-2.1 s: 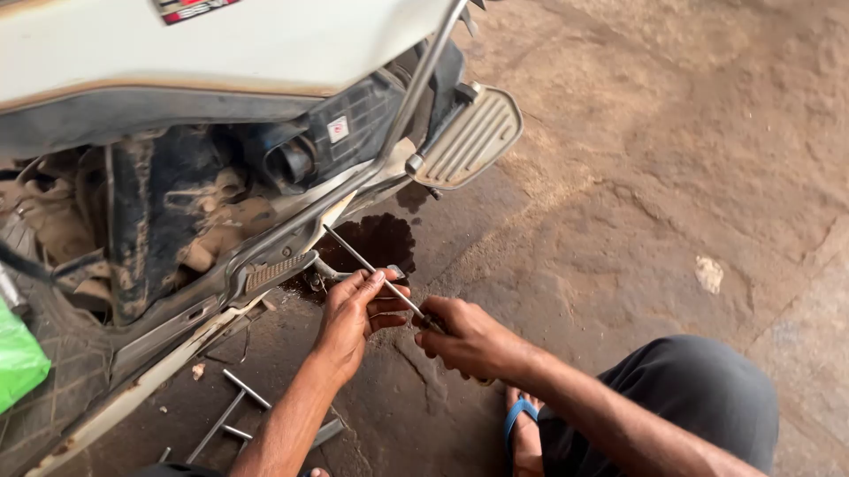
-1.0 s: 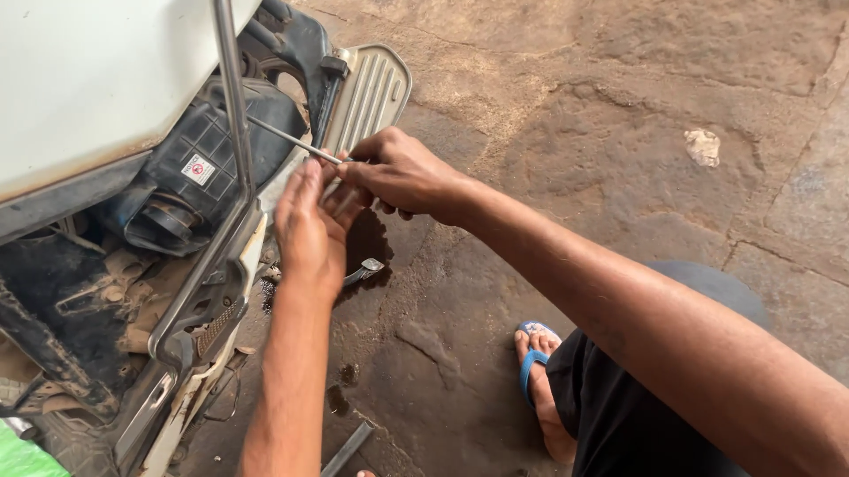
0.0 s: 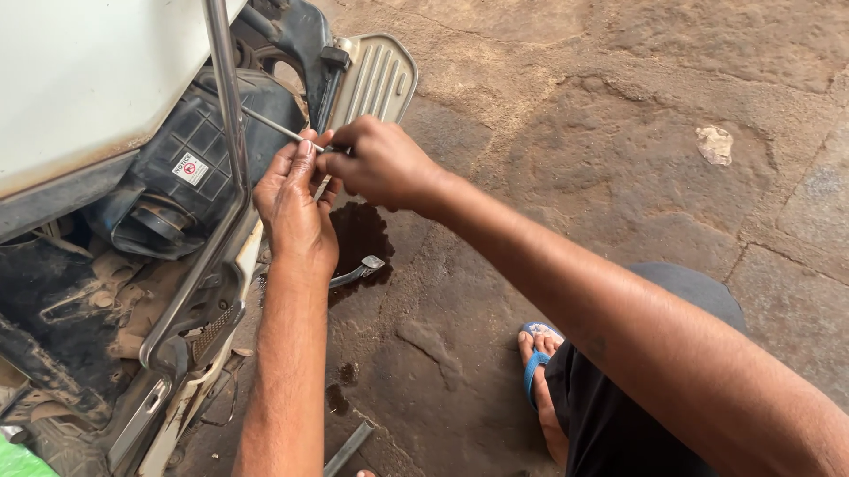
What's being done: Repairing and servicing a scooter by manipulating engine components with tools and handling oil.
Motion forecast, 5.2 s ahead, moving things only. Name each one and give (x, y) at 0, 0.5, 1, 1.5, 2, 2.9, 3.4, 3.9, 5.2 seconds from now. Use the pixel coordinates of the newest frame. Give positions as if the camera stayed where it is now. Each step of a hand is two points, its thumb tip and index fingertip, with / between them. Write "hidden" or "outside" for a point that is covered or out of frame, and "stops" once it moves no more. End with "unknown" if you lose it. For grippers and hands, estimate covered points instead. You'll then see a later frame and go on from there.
long screwdriver with amber and black handle: (316, 147) (315, 144) (310, 148) (313, 150) (308, 147) (317, 137) (321, 132) (317, 133) (326, 127)
left hand: (304, 144)/(313, 134) (299, 140)/(307, 136) (294, 136)/(307, 133) (296, 139)/(306, 134) (293, 134)/(305, 131) (299, 120)/(309, 121) (296, 117)/(306, 109) (294, 119)/(300, 109) (316, 107)/(323, 107)
right hand: (319, 155)/(324, 151) (325, 146)/(327, 173) (315, 149)/(326, 183) (320, 162)/(333, 175) (319, 153)/(325, 180) (352, 152)/(332, 122) (354, 164)/(343, 117) (351, 158)/(352, 127) (359, 159)/(345, 130)

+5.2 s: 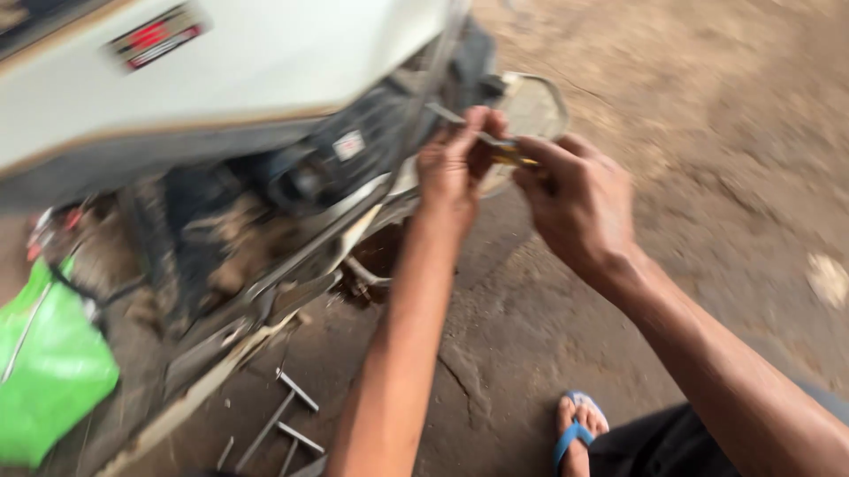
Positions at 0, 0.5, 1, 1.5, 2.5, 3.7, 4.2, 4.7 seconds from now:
long screwdriver with amber and black handle: (486, 136) (494, 133) (493, 133) (492, 137) (493, 142) (483, 206) (470, 267) (447, 355)
left hand: (478, 114)/(483, 116) (479, 111)/(492, 99) (482, 114)/(491, 104) (482, 120)/(487, 114) (482, 118)/(492, 111) (474, 183)/(489, 181) (463, 240)/(478, 236) (461, 323)/(470, 328)
right hand: (514, 176)/(510, 146) (522, 169)/(512, 168) (516, 176)/(527, 141) (526, 176)/(538, 140) (535, 175)/(553, 151) (408, 69)/(412, 74) (428, 78)/(431, 86) (468, 316)/(463, 316)

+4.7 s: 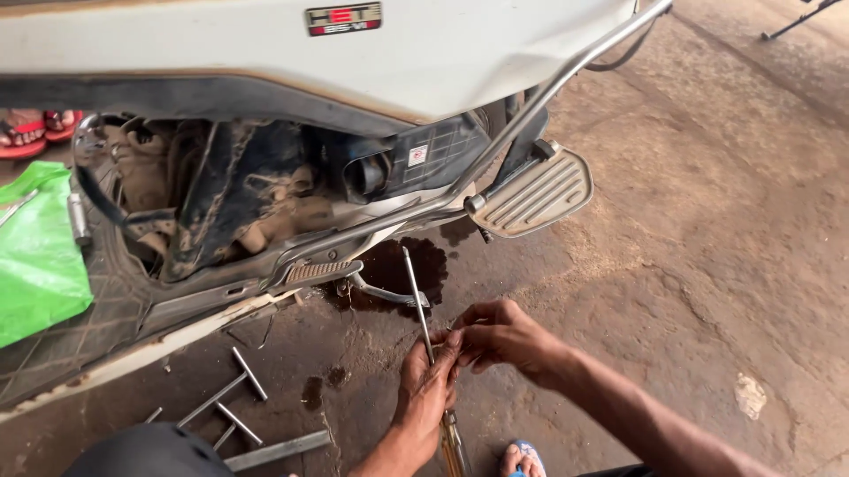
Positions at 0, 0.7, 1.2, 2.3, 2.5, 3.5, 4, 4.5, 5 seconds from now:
long screwdriver with amber and black handle: (432, 363) (403, 356) (556, 397) (436, 243) (423, 250) (421, 226) (425, 228) (422, 232) (425, 236)
left hand: (454, 336)/(457, 345) (411, 319)/(422, 331) (355, 305)/(350, 304) (414, 189)/(426, 193) (412, 199)/(420, 203) (415, 186)/(421, 190) stops
right hand: (460, 332)/(452, 333) (420, 413)/(419, 403) (578, 453)/(566, 430) (432, 283)/(424, 280) (431, 290)/(421, 286) (422, 266)/(414, 267) (436, 266)/(426, 267) (418, 274)/(416, 269) (414, 276)/(415, 272)

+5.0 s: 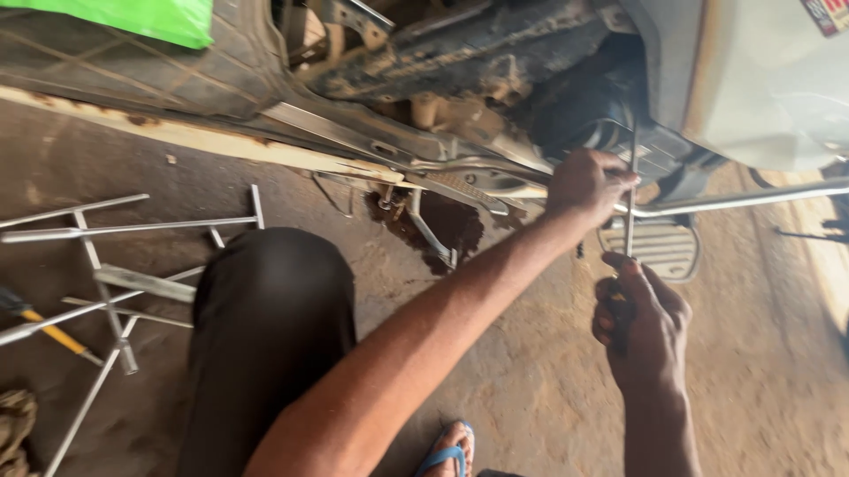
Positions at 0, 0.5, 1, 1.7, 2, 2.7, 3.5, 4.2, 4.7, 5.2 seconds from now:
long screwdriver with amber and black handle: (629, 231) (628, 226) (627, 222) (644, 240) (628, 241) (643, 246) (646, 262) (606, 247) (530, 226) (542, 231)
left hand: (636, 176)/(633, 184) (635, 182)/(635, 186) (628, 180)/(621, 184) (637, 211)/(640, 218) (618, 210)/(623, 207) (643, 202)/(645, 212) (600, 140)/(586, 144) (532, 122)/(508, 98) (550, 110)/(516, 96) (565, 110)/(533, 91)
right hand: (634, 264)/(606, 256) (637, 264)/(604, 257) (650, 244)/(600, 248) (662, 289)/(640, 279) (657, 294)/(624, 290) (662, 298)/(642, 275) (648, 307)/(647, 288) (616, 290)/(593, 276) (541, 272)/(537, 264) (543, 275)/(543, 272)

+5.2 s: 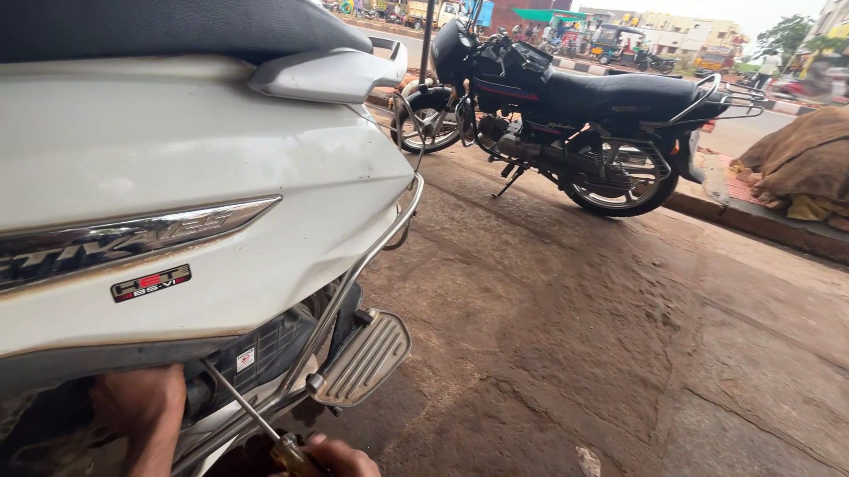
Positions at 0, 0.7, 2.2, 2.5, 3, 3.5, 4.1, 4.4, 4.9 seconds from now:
long screwdriver with amber and black handle: (265, 427) (261, 448) (244, 442) (231, 449) (233, 450) (235, 448) (239, 444) (229, 451) (240, 446)
left hand: (178, 343)/(137, 358) (166, 346)/(124, 358) (157, 340)/(119, 347) (158, 339)/(121, 344) (153, 335)/(121, 344) (158, 335)/(113, 343) stops
right hand: (302, 456)/(302, 449) outside/(283, 454) outside/(278, 441) (274, 469)/(249, 475) outside/(269, 456) outside/(272, 451) outside/(271, 447) (270, 464)/(251, 474) (275, 471)/(277, 447)

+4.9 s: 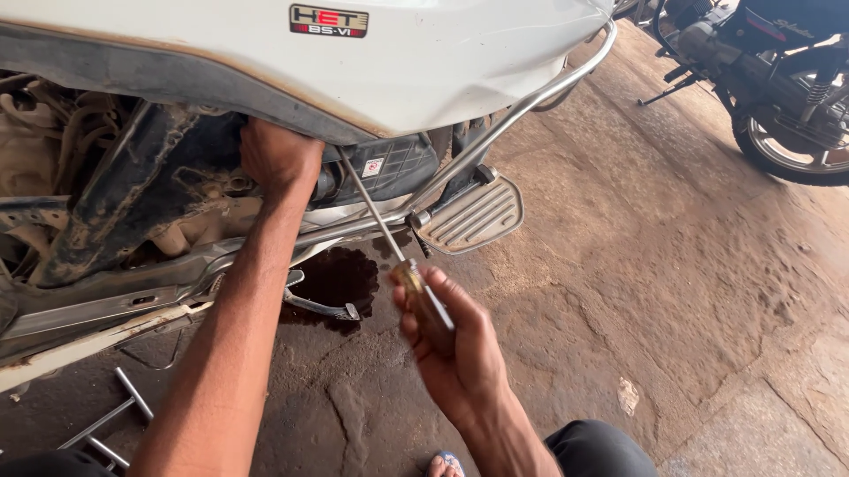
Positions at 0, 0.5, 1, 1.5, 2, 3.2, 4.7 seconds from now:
long screwdriver with amber and black handle: (394, 246) (392, 245) (391, 247) (390, 250) (396, 247) (393, 248) (465, 280)
left hand: (326, 121)/(285, 110) (328, 121)/(285, 110) (327, 125)/(289, 113) (330, 122)/(290, 112) (333, 118)/(289, 107) (339, 117)/(300, 107) (281, 255)/(295, 273)
right hand: (426, 283)/(420, 264) (409, 290)/(414, 264) (406, 294)/(405, 266) (401, 303)/(418, 267) (403, 296)/(423, 262) (399, 300)/(420, 267) (473, 330)/(484, 302)

